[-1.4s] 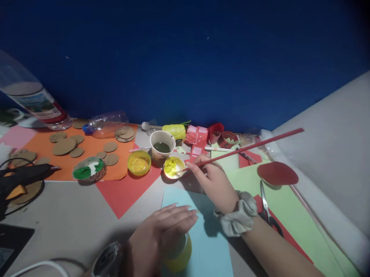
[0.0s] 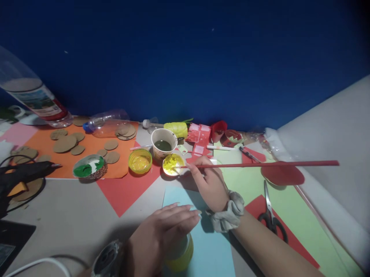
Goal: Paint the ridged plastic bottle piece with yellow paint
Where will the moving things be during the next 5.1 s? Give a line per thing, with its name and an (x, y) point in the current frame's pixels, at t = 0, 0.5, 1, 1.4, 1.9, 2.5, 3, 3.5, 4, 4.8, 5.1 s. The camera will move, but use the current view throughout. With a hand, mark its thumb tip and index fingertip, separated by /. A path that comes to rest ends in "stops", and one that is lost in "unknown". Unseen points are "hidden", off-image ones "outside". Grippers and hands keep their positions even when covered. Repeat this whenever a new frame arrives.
long red paintbrush: (250, 165) (251, 159) (282, 158) (308, 245) (283, 242) (301, 259) (311, 269) outside outside outside outside
yellow ridged plastic bottle piece: (178, 252) (178, 252) (182, 255) (189, 266) (196, 272) (196, 276) outside (196, 276) (196, 275) (194, 274) (192, 272)
left hand: outside/(202, 219) outside/(200, 217) outside/(199, 218) outside/(205, 225) outside/(207, 226) outside/(210, 232) outside/(213, 237) outside/(211, 234) outside/(212, 235) outside/(212, 239) outside/(209, 237)
right hand: (188, 162)/(191, 171) (189, 162)/(193, 172) (213, 154)/(215, 163) (271, 225)/(265, 240) (249, 227)/(248, 242) (248, 243)/(247, 254) (253, 251)/(256, 267) (254, 264)/outside (254, 260)/(255, 274) outside outside

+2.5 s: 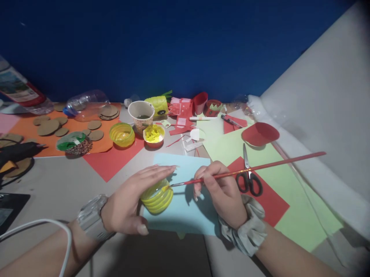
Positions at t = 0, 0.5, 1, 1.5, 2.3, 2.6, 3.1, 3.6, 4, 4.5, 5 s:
long red paintbrush: (243, 171) (248, 174) (252, 181) (255, 180) (249, 199) (242, 211) (241, 213) (250, 192) (251, 201) (248, 209) (250, 204)
left hand: (144, 245)/(176, 171) (146, 249)/(179, 174) (147, 245)/(177, 173) (146, 248)/(177, 173) (127, 274)/(174, 172) (130, 273)/(173, 173) (136, 271)/(173, 173) (138, 266)/(176, 174) (138, 262)/(175, 173) (138, 260)/(175, 172) (139, 256)/(175, 172)
right hand: (205, 171)/(206, 181) (208, 176)/(209, 186) (207, 183)/(206, 191) (208, 180)/(206, 189) (211, 193)/(204, 198) (198, 210)/(190, 210) (202, 210)/(194, 212) (207, 186)/(203, 194) (211, 195)/(205, 203) (208, 204)/(201, 211) (208, 198)/(203, 205)

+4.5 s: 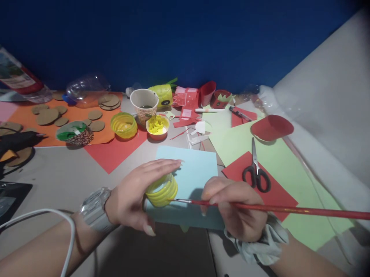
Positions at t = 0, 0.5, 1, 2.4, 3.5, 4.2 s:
long red paintbrush: (269, 209) (270, 202) (267, 200) (267, 191) (261, 177) (260, 173)
left hand: (143, 257)/(181, 166) (143, 253)/(182, 165) (147, 252)/(183, 166) (146, 247)/(185, 169) (150, 244)/(184, 168) unknown
right hand: (219, 200)/(212, 208) (218, 194)/(213, 201) (221, 188)/(214, 198) (222, 183)/(220, 190) (220, 175)/(218, 185) (221, 170)/(221, 181)

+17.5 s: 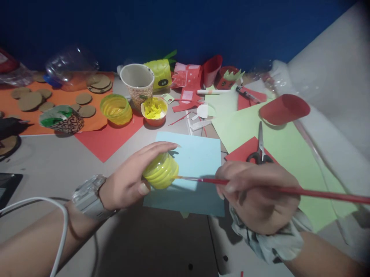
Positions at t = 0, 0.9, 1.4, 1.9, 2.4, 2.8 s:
long red paintbrush: (277, 189) (286, 166) (279, 160) (279, 156) stops
left hand: (145, 198)/(178, 146) (145, 188)/(176, 147) (149, 184)/(176, 147) stops
right hand: (248, 191)/(220, 191) (227, 168)/(217, 178) (219, 161)/(213, 176) (222, 159)/(215, 172) (224, 154)/(216, 169) (227, 155)/(217, 169)

